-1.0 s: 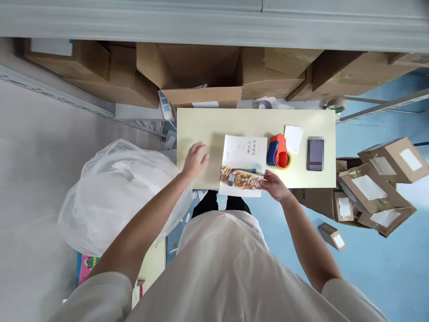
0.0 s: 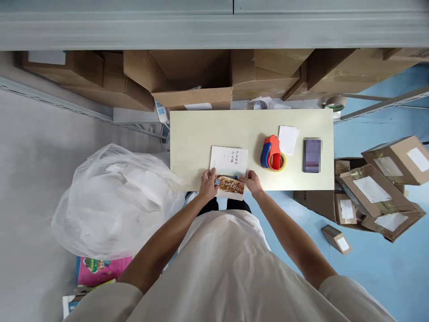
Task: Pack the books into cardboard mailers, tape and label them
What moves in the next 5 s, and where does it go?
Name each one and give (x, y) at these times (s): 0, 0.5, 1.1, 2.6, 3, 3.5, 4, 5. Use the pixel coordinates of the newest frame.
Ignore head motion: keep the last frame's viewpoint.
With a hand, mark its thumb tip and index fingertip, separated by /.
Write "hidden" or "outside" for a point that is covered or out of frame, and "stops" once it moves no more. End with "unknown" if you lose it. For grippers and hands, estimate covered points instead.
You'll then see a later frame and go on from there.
white paperback book in translucent wrap: (228, 173) (245, 159) (215, 156) (219, 152) (197, 154) (199, 155) (192, 136) (192, 134)
left hand: (217, 187)/(215, 169) (235, 176)/(233, 161) (211, 165)/(211, 160) (213, 164)/(209, 152) (189, 159)/(189, 158) unknown
right hand: (240, 178)/(244, 175) (256, 170)/(256, 163) (213, 178)/(211, 162) (216, 169)/(219, 160) (184, 176)/(188, 165) (212, 174)/(214, 165) (206, 158)/(206, 150) (227, 180)/(234, 167)

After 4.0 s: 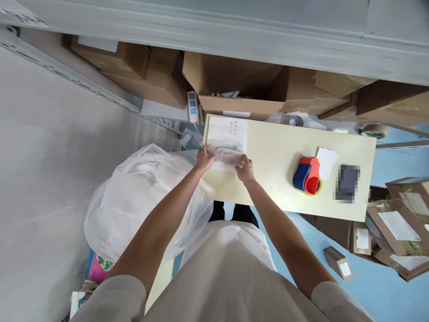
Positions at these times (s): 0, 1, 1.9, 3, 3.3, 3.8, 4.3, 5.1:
left hand: (214, 157)/(209, 148) (222, 183)/(220, 172) (225, 239)/(219, 221) outside outside outside outside outside
right hand: (237, 169)/(238, 160) (259, 196)/(266, 182) (257, 211)/(251, 202) outside outside outside outside outside/(210, 306)

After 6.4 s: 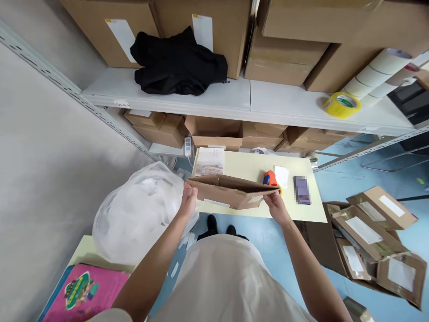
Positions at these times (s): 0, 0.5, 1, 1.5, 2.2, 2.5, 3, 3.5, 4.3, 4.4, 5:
brown cardboard mailer box with white label: (232, 192) (234, 188) (246, 191) (246, 192) (244, 196) (242, 197) (240, 194) (244, 193) stops
orange and blue tape dispenser: (271, 180) (271, 180) (271, 180) (271, 180) (271, 180) (271, 180) (271, 180) (271, 180) (271, 180) (271, 180) (282, 177)

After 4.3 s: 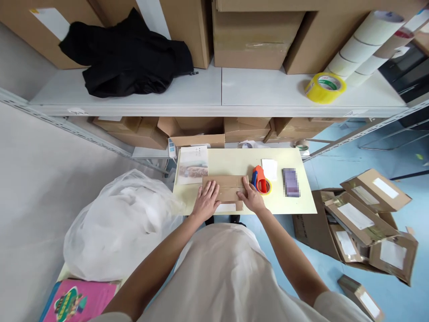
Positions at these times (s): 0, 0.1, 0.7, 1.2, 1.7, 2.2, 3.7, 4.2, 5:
brown cardboard mailer box with white label: (223, 192) (224, 192) (226, 194) (228, 200) (228, 206) (228, 206) (229, 193) stops
orange and blue tape dispenser: (261, 181) (261, 181) (267, 173) (243, 186) (245, 188) (231, 192) (270, 186) (265, 187) (265, 187)
left hand: (219, 200)/(219, 185) (220, 202)/(219, 186) (218, 205)/(220, 190) (227, 205)/(227, 190) (230, 180)/(232, 184) (201, 194)/(202, 198) (211, 208)/(211, 180) (247, 209)/(243, 180) (252, 206)/(252, 193)
right hand: (242, 191)/(246, 178) (247, 189)/(249, 178) (274, 177)/(272, 180) (251, 174)/(259, 184) (253, 177)/(262, 185) (239, 183)/(251, 190) (272, 180)/(282, 186) (267, 181)/(276, 188) (257, 186)/(268, 189)

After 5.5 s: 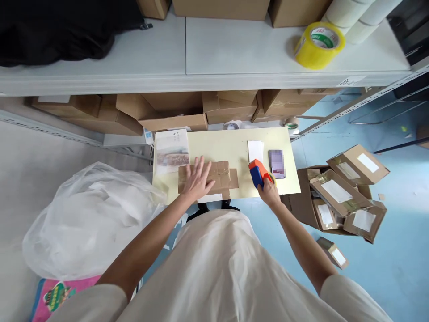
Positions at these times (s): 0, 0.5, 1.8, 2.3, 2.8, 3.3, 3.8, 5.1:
brown cardboard mailer box with white label: (206, 180) (204, 184) (209, 178) (214, 177) (211, 173) (209, 180) (213, 168) (216, 167)
orange and blue tape dispenser: (259, 174) (253, 185) stops
left hand: (214, 180)/(211, 162) (186, 185)/(182, 172) (196, 197)/(187, 179) (203, 180)/(176, 161) (181, 171)/(175, 153) (198, 190)/(186, 172) (204, 185)/(187, 161) (162, 161)/(161, 155)
right hand: (260, 184)/(262, 178) (232, 193)/(237, 173) (235, 200)/(236, 184) (244, 167)/(242, 158) (243, 161)/(241, 151) (223, 195)/(238, 179) (223, 186)/(239, 161) (225, 184)/(241, 162)

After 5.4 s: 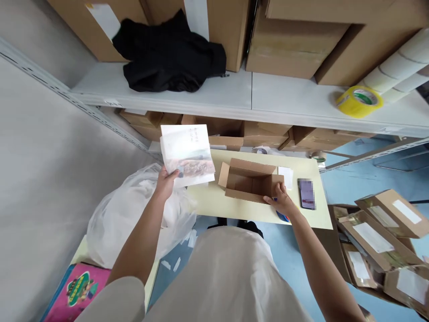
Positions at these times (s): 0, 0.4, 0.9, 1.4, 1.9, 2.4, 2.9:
white paperback book in translucent wrap: (188, 155) (230, 162) (249, 179) (239, 172) (249, 167) (252, 171) (243, 174)
brown cardboard mailer box with white label: (250, 182) (278, 185) (278, 185) (278, 185) (278, 185) (246, 183) (247, 183)
left hand: (180, 170)/(176, 162) (216, 183)/(209, 168) (248, 190)/(244, 182) (241, 186)/(254, 177) (232, 177)/(260, 168) (229, 175)/(222, 159) (226, 173)/(223, 169)
right hand: (264, 196)/(274, 182) (258, 179)/(254, 160) (265, 183)/(265, 174) (241, 191)/(247, 171) (254, 187)/(253, 167) (261, 188)/(259, 175) (263, 189)/(256, 179)

